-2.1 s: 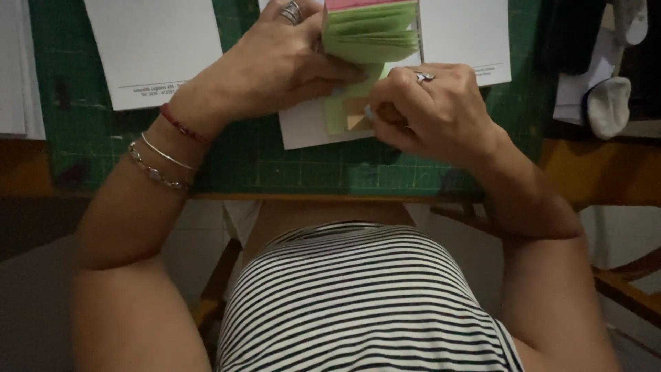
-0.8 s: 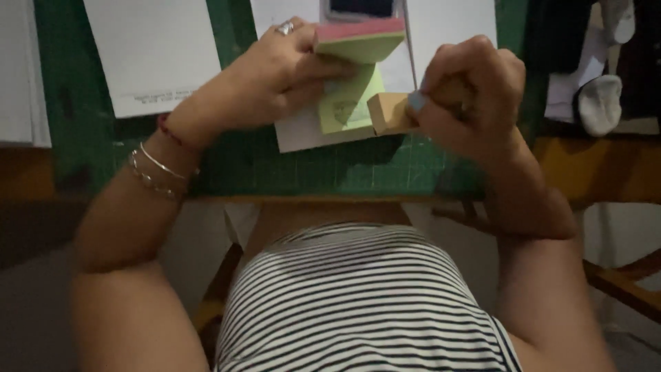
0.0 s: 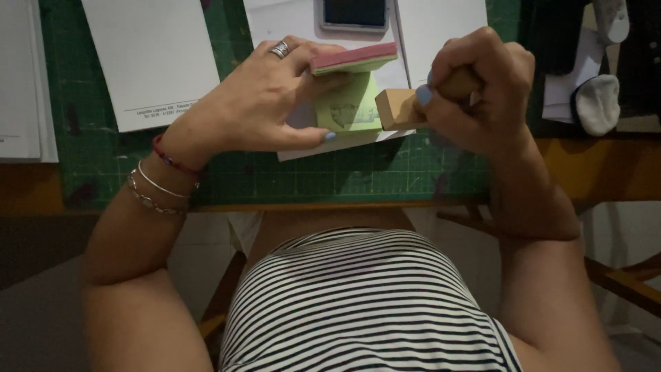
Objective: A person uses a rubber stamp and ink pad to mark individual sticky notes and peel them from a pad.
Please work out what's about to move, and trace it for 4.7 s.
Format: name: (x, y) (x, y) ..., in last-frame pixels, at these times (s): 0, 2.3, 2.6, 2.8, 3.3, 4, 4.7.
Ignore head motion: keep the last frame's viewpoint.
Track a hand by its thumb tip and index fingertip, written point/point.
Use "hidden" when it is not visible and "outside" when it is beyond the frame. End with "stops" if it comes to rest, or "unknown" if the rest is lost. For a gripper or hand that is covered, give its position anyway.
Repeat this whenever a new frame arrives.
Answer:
wooden rubber stamp: (408, 105) hidden (463, 2) (422, 105) (341, 125) (336, 122) (420, 97)
pink and green sticky note pad: (349, 86) (358, 101) (355, 97) (353, 100) (351, 88) stops
left hand: (330, 137)/(348, 66) (332, 94)/(328, 101) (324, 81)/(299, 98) (337, 96)/(346, 73) (340, 97)/(345, 67) (338, 97)/(348, 69) (336, 135)/(350, 70)

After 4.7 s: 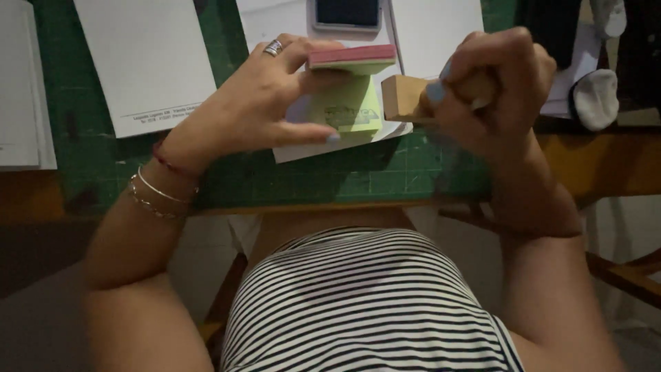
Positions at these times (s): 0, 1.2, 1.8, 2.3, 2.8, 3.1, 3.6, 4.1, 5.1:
wooden rubber stamp: (415, 98) hidden hidden hidden (355, 130) (340, 130) (336, 127) (343, 129) (438, 78)
pink and green sticky note pad: (349, 85) (353, 103) (351, 106) (348, 99) (345, 94) (348, 90) (350, 90) (345, 89) (342, 89)
left hand: (333, 136)/(346, 72) (333, 97)/(336, 102) (321, 89)/(336, 99) (328, 91)/(340, 71) (327, 92)/(351, 81) (330, 95)/(348, 80) (330, 90)/(348, 71) (328, 88)/(345, 72) (319, 120)/(331, 64)

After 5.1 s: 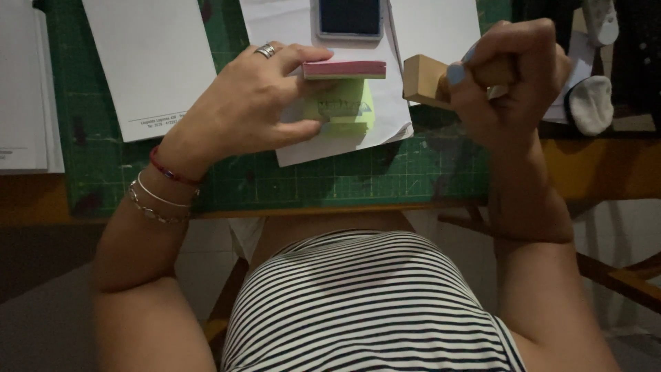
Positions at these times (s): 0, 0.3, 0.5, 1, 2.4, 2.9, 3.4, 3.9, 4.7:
wooden rubber stamp: (436, 82) (430, 86) (408, 145) (423, 147) (343, 7) (336, 7) outside (350, 137) (335, 129)
left hand: (320, 123)/(332, 70) (321, 105)/(327, 67) (322, 96)/(330, 66) (323, 93)/(335, 61) (334, 105)/(344, 78) (331, 104)/(340, 82) (333, 101)/(339, 85) (329, 103)/(346, 74) (330, 104)/(349, 83)
right hand: (456, 65)/(481, 58) (449, 76)/(467, 66) (414, 116)/(395, 108) (408, 129)/(368, 75) outside outside outside/(407, 2) (363, 129)/(375, 126) (341, 120)/(349, 119)

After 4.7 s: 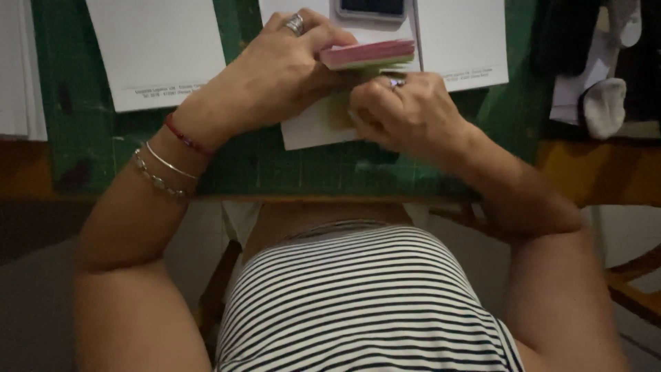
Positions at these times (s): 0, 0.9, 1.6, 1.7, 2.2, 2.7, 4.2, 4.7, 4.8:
wooden rubber stamp: (345, 112) (387, 109) (422, 114) (422, 114) (430, 117) (437, 141) outside outside outside
pink and green sticky note pad: (362, 69) (356, 77) (359, 81) (358, 81) (360, 82) (362, 79) (374, 86) (366, 86) (367, 87)
left hand: (342, 84)/(364, 63) (338, 80)/(366, 49) (337, 130)/(364, 49) (338, 127)/(358, 55) (339, 135)/(359, 52) (340, 120)/(366, 51) (345, 86)/(361, 90) (339, 77)/(353, 86) (335, 73)/(355, 72)
right hand: (352, 103)/(362, 102) (393, 97)/(410, 88) (437, 95)/(435, 78) (437, 94)/(437, 79) (447, 93)/(436, 83) (430, 132)/(410, 111) outside outside outside

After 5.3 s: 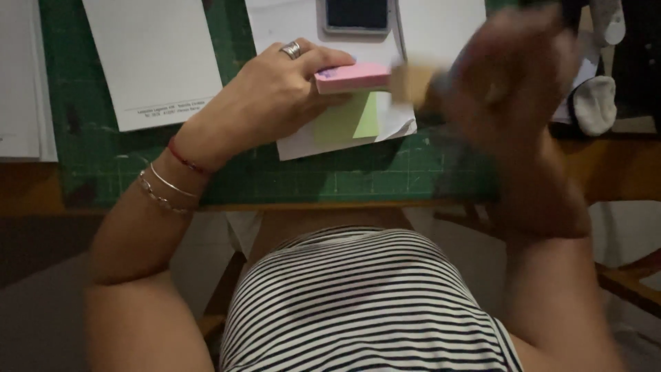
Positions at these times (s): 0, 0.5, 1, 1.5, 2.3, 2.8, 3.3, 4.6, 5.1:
wooden rubber stamp: (419, 85) (337, 127) (336, 125) (333, 123) (417, 154) (420, 157) (420, 162) (378, 2) hidden
pink and green sticky note pad: (349, 99) (351, 87) (355, 85) (353, 85) (353, 96) (355, 95) (355, 92) (355, 102) (354, 103)
left hand: (339, 97)/(356, 76) (334, 100)/(357, 81) (332, 101)/(355, 81) (332, 103)/(358, 78) (333, 148)/(354, 66) (335, 134)/(350, 76) (343, 130)/(356, 74) (341, 105)/(350, 78) (342, 99)/(353, 70)
right hand: (457, 48)/(470, 68) (345, 123)/(356, 117) (343, 121)/(352, 114) (342, 122)/(354, 117) (408, 145)/(386, 124) (417, 146)/(385, 125) (421, 147)/(380, 110) outside unknown

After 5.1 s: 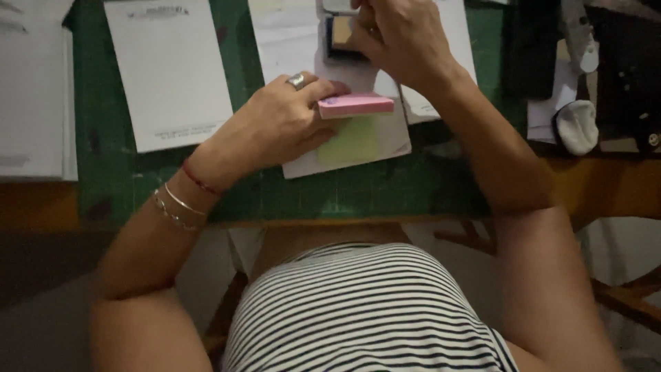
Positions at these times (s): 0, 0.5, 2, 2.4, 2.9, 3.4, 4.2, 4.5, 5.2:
wooden rubber stamp: hidden hidden (333, 143) (390, 135) (405, 132) (415, 124) (409, 128) (408, 129) (408, 136)
pink and green sticky note pad: (352, 124) (352, 122) (351, 107) (348, 113) (348, 115) (349, 118) (349, 109) stops
left hand: (341, 120)/(350, 94) (337, 115)/(354, 95) (338, 114)/(360, 94) (334, 121)/(352, 95) (333, 161)/(343, 94) (335, 144)/(350, 98) (334, 125)/(346, 99) (334, 120)/(344, 99) (330, 101)/(341, 95)

